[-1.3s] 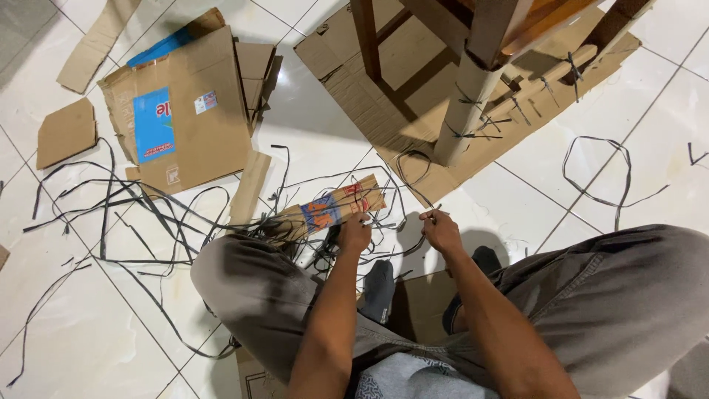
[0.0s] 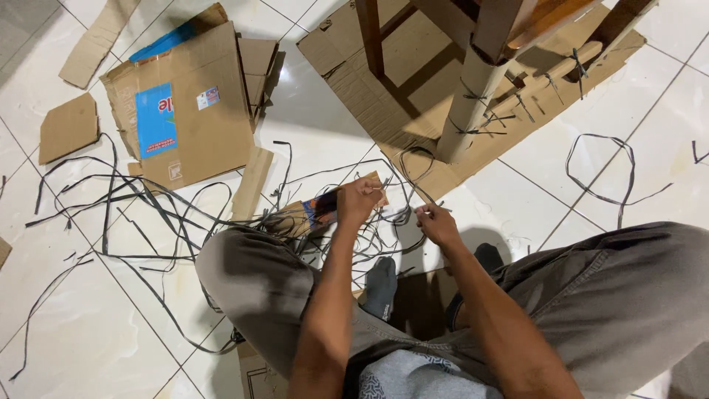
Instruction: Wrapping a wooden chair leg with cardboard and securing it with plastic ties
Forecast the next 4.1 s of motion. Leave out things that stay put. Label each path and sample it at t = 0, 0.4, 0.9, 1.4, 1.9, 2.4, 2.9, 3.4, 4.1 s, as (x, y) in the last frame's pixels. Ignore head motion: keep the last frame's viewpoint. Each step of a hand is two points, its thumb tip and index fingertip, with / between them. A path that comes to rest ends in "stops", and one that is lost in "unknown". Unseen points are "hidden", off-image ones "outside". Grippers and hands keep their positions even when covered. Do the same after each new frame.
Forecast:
long black plastic tie: (390, 197) (384, 199) (400, 194) (416, 194) (409, 199) (436, 191) (459, 218) (461, 219) (452, 222)
left hand: (380, 195)/(379, 186) (383, 176)/(379, 171) (350, 173)/(342, 172) (330, 165)/(322, 166) (339, 173)/(331, 170) (338, 179)/(333, 177) (364, 209)/(362, 204) (383, 232)/(376, 238) (390, 180)/(381, 173)
right hand: (419, 217)/(416, 215) (392, 201)/(378, 201) (411, 194)/(410, 200) (446, 187)/(444, 193) (457, 209)/(461, 210) (515, 184)/(525, 185) (533, 194)/(540, 196) (500, 198)/(502, 188) (448, 243)/(444, 224)

